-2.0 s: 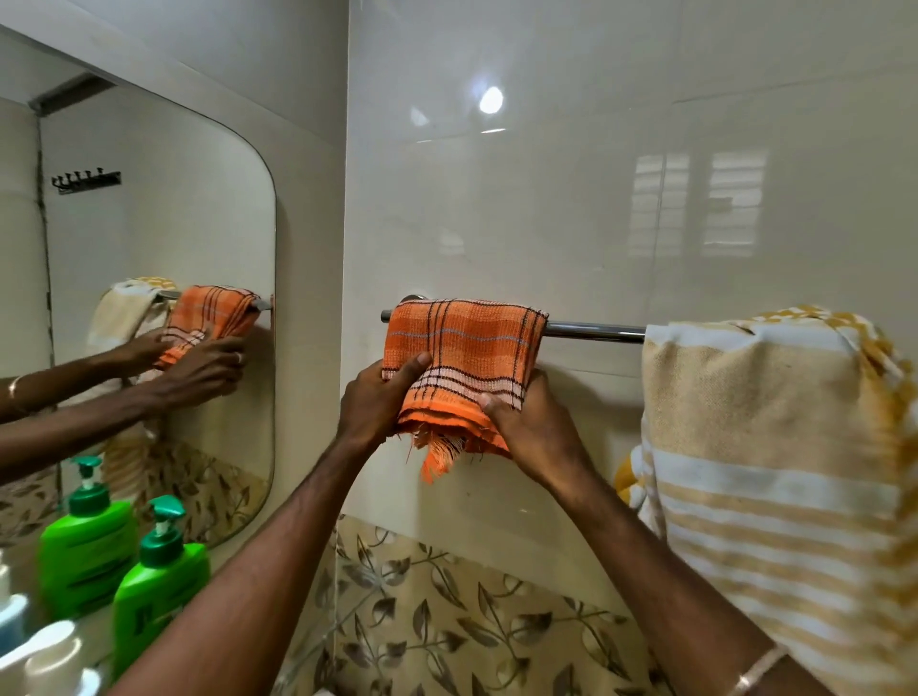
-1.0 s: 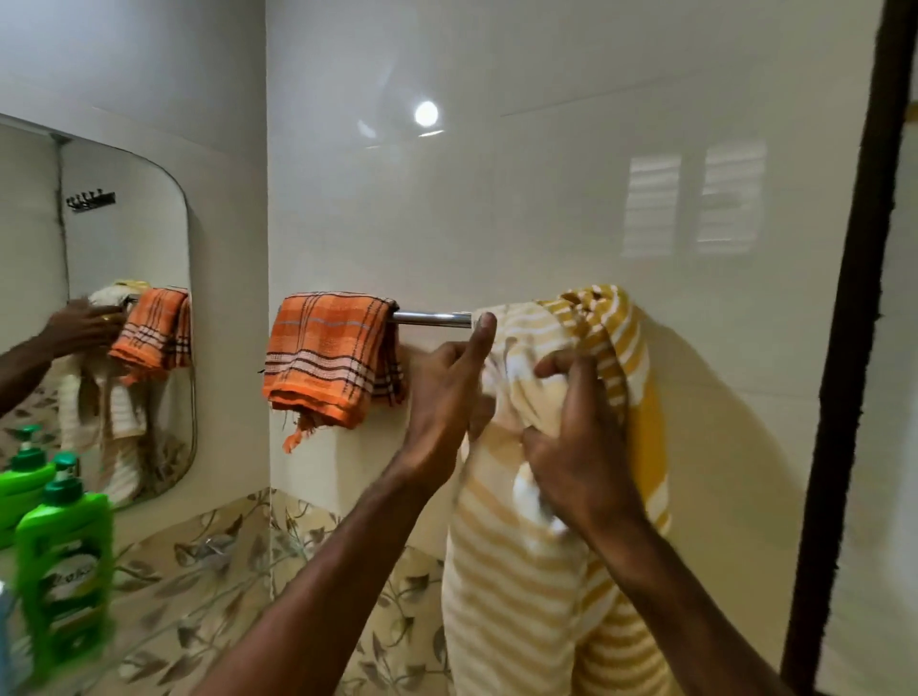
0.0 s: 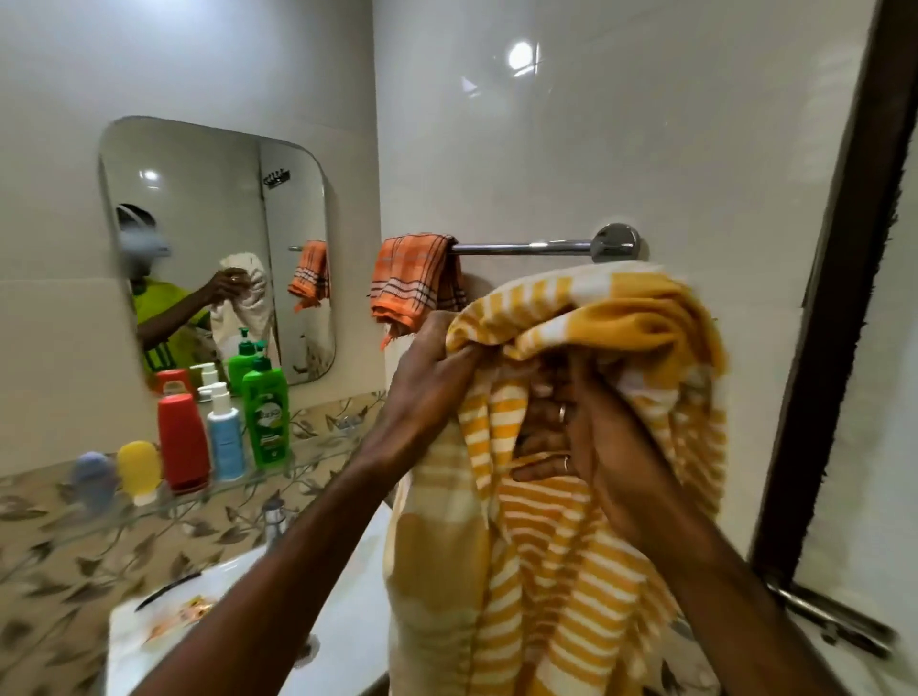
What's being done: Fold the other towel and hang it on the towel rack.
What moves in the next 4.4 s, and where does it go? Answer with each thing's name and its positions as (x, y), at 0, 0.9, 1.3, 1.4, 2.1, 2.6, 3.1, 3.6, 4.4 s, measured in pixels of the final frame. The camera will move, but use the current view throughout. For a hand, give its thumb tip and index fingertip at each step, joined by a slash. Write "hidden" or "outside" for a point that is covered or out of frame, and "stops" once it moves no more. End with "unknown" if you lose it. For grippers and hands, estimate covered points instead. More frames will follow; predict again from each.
yellow and white striped towel: (552, 495) outside outside outside outside outside outside outside outside
left hand: (497, 324)/(490, 314) (497, 486)/(499, 480) (554, 664)/(569, 622) (537, 665)/(551, 666) outside outside outside outside outside
right hand: (546, 366)/(501, 398) outside outside outside outside/(482, 689) outside outside outside outside

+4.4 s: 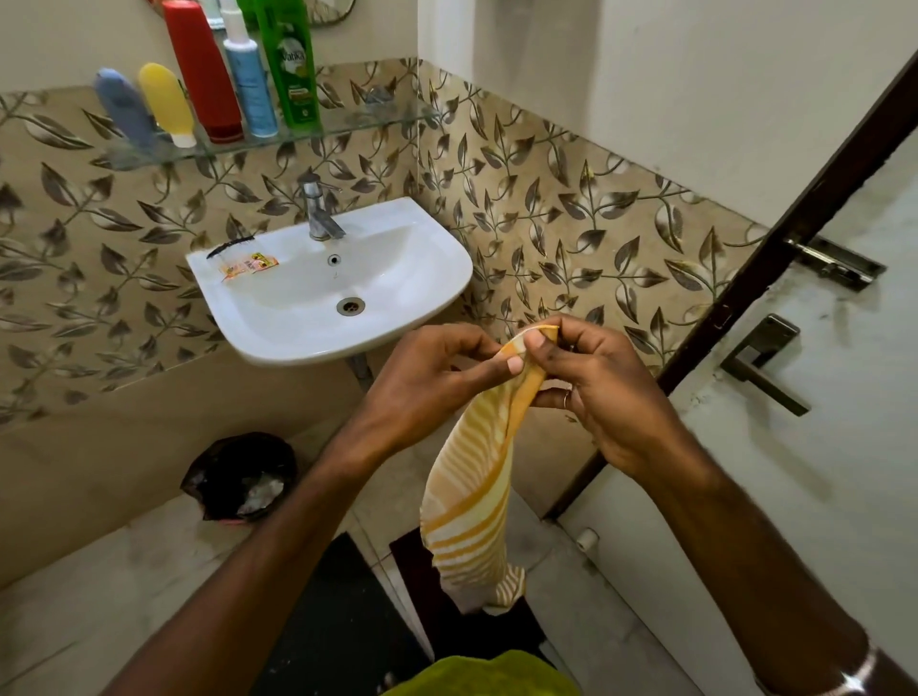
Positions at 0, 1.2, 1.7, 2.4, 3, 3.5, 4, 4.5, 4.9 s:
yellow and white striped towel: (476, 481) (563, 437) (535, 487) (574, 456) (541, 494) (556, 467) (530, 489) (526, 485) (545, 464)
left hand: (520, 362)/(513, 370) (537, 373)/(535, 400) (552, 397)/(558, 397) (532, 415)/(534, 425) (552, 413)/(554, 417) (524, 429)/(520, 432) (548, 412)/(549, 409) (530, 418)/(525, 421) (519, 410)/(516, 418)
right hand: (532, 338)/(514, 343) (653, 291)/(645, 294) (550, 405)/(556, 409) (648, 345)/(652, 344) (573, 426)/(568, 429) (623, 379)/(618, 380) (559, 433)/(548, 431) (573, 403)/(566, 401) (614, 371)/(606, 370)

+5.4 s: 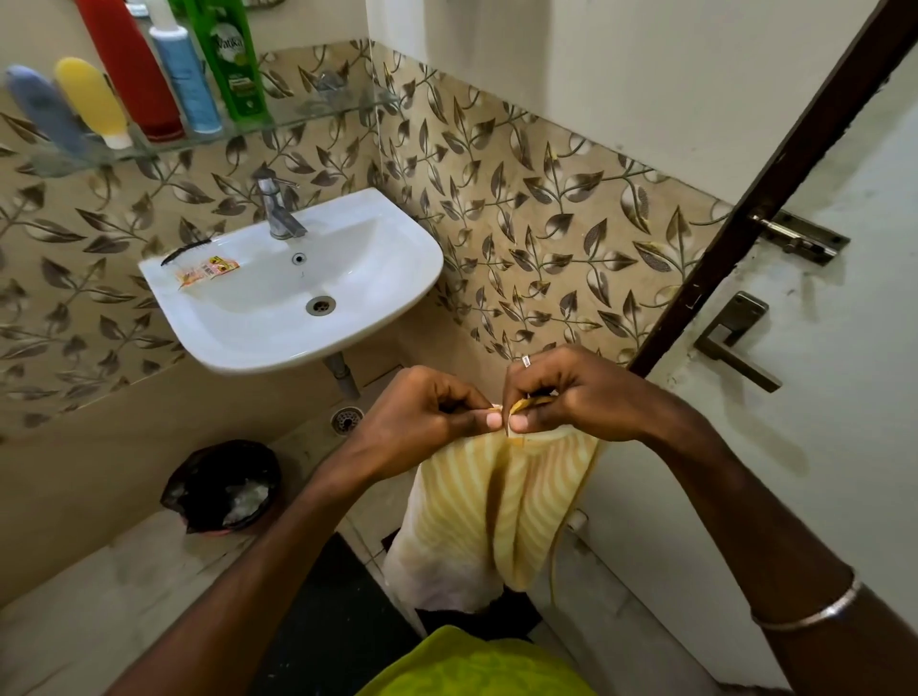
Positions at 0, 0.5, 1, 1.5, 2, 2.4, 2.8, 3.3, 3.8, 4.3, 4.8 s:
yellow and white striped towel: (491, 502) (506, 469) (490, 499) (495, 495) (499, 469) (483, 498) (495, 489) (487, 493) (483, 500) (489, 486) (473, 507)
left hand: (503, 418)/(499, 420) (474, 421)/(471, 426) (498, 403)/(500, 402) (476, 426)/(472, 425) (476, 416)/(473, 419) (489, 413)/(487, 409) (469, 425)/(465, 429) (486, 418)/(482, 418) (477, 428)/(473, 426) (460, 423)/(456, 421) (478, 421)/(479, 417)
right hand: (512, 420)/(507, 424) (565, 360)/(559, 364) (510, 429)/(510, 429) (524, 397)/(520, 401) (550, 389)/(553, 392) (505, 419)/(502, 423) (541, 391)/(535, 395) (527, 423)/(526, 427) (521, 408)/(516, 414) (551, 387)/(542, 384) (496, 428)/(490, 430)

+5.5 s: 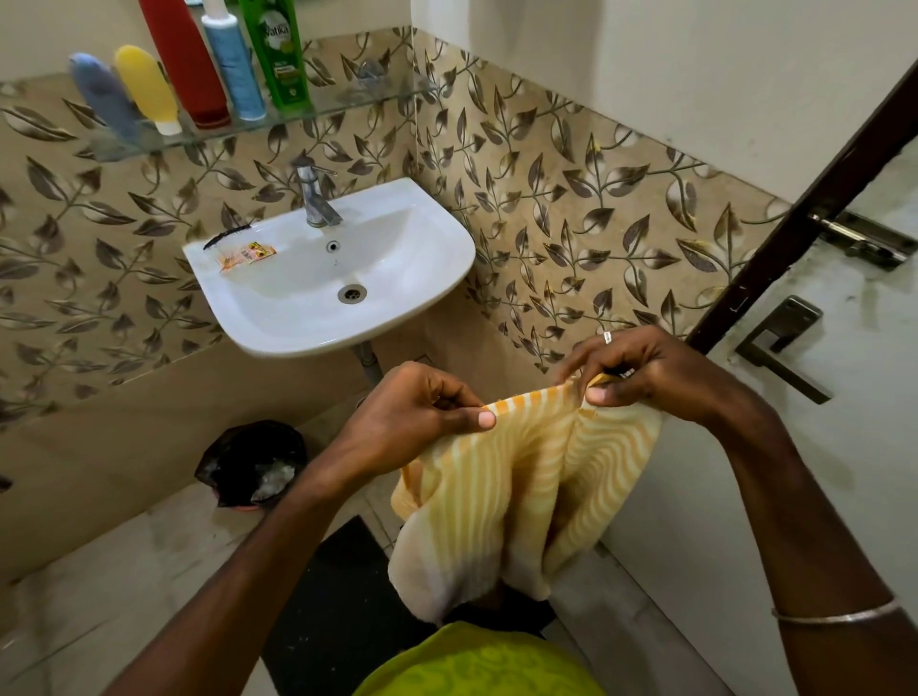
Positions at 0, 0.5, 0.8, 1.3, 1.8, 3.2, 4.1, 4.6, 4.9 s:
yellow and white striped towel: (516, 488) (511, 504) (514, 490) (503, 510) (517, 498) (530, 490) (513, 476) (513, 453) (521, 436)
left hand: (495, 416)/(491, 417) (515, 432)/(510, 430) (498, 431)/(494, 431) (506, 408)/(504, 416) (511, 430)/(509, 425) (454, 433)/(461, 424) (447, 439)/(455, 434) (424, 402)/(426, 407) (420, 404)/(426, 399)
right hand: (588, 398)/(582, 401) (539, 418)/(530, 421) (575, 390)/(566, 394) (534, 439)/(528, 442) (553, 403)/(551, 407) (561, 401)/(559, 407) (539, 386)/(533, 391) (560, 355)/(554, 359) (580, 340)/(573, 345)

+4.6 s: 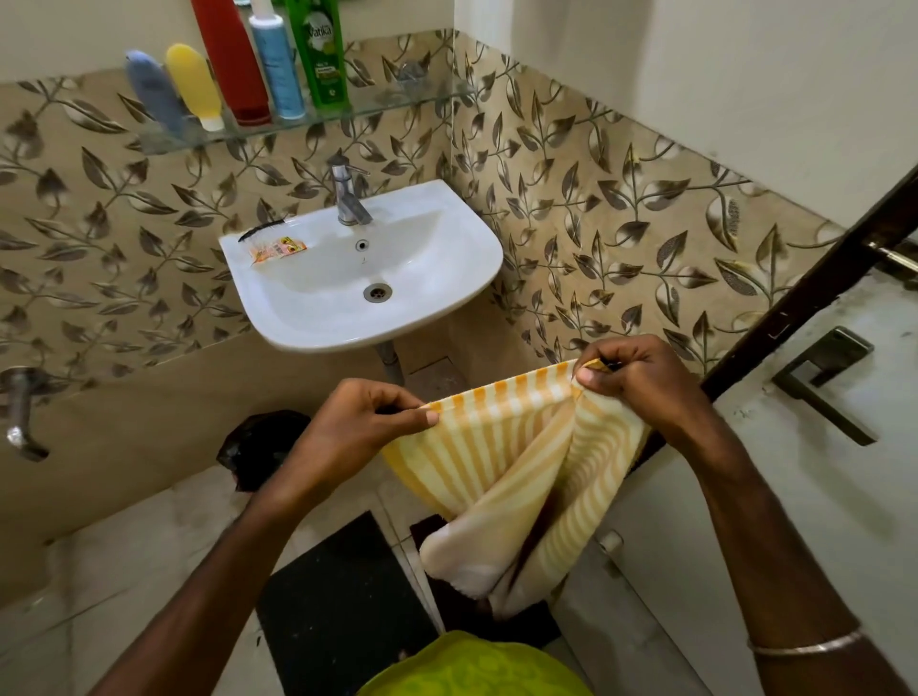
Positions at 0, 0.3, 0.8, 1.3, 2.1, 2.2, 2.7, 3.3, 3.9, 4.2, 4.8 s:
yellow and white striped towel: (524, 474) (533, 456) (486, 462) (448, 482) (471, 500) (474, 496) (474, 496) (433, 481) (440, 492) (444, 498) (426, 481)
left hand: (436, 414)/(438, 419) (431, 416)/(438, 411) (477, 355)/(468, 330) (465, 355)/(470, 329) (468, 371)/(467, 360) (460, 371)/(463, 361) (436, 358)/(458, 348) (403, 327)/(428, 324) (477, 373)/(448, 371) (471, 407)/(465, 386) (455, 378)/(455, 369)
right hand: (580, 375)/(573, 378) (603, 360)/(595, 365) (585, 388)/(576, 359) (521, 375)/(511, 365) (460, 387)/(472, 349) (462, 413)/(453, 368) (466, 400)/(463, 390) (461, 429)/(449, 420) (491, 403)/(472, 397) (494, 405)/(475, 404) (483, 419)/(475, 418)

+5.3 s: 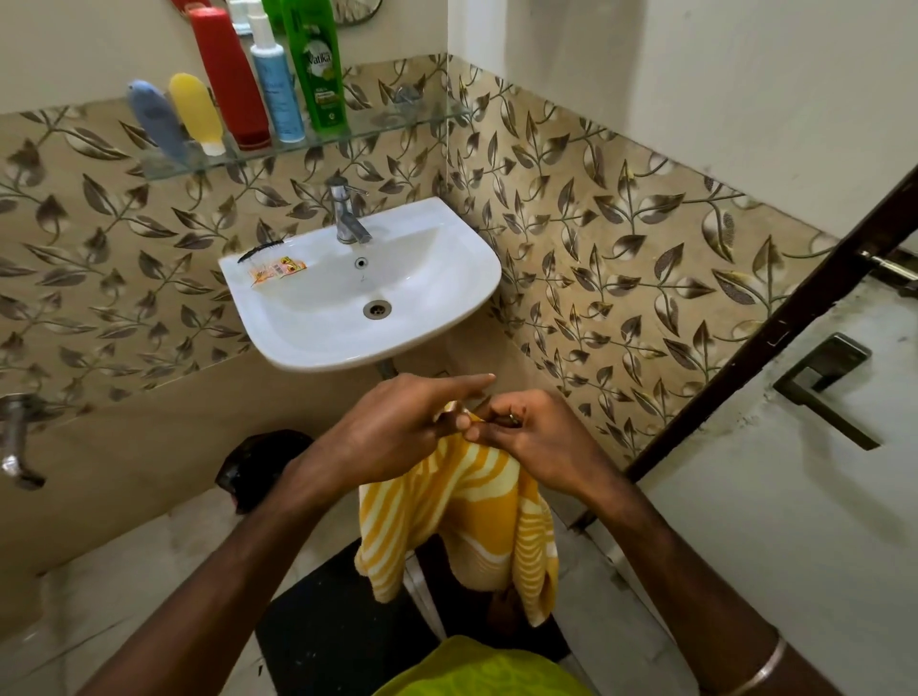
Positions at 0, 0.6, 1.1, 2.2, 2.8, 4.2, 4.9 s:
yellow and white striped towel: (459, 509) (466, 516) (425, 507) (434, 497) (465, 508) (458, 523) (456, 520)
left hand: (464, 419)/(497, 374) (454, 407)/(470, 401) (432, 428)/(460, 364) (430, 401)/(427, 390) (476, 446)/(477, 420) (488, 472)/(498, 408) (467, 440)/(469, 418)
right hand: (466, 427)/(468, 433) (492, 455)/(483, 444) (470, 451)/(465, 446) (490, 428)/(473, 425) (475, 437)/(461, 438) (481, 439)/(477, 432) (509, 451)/(508, 438)

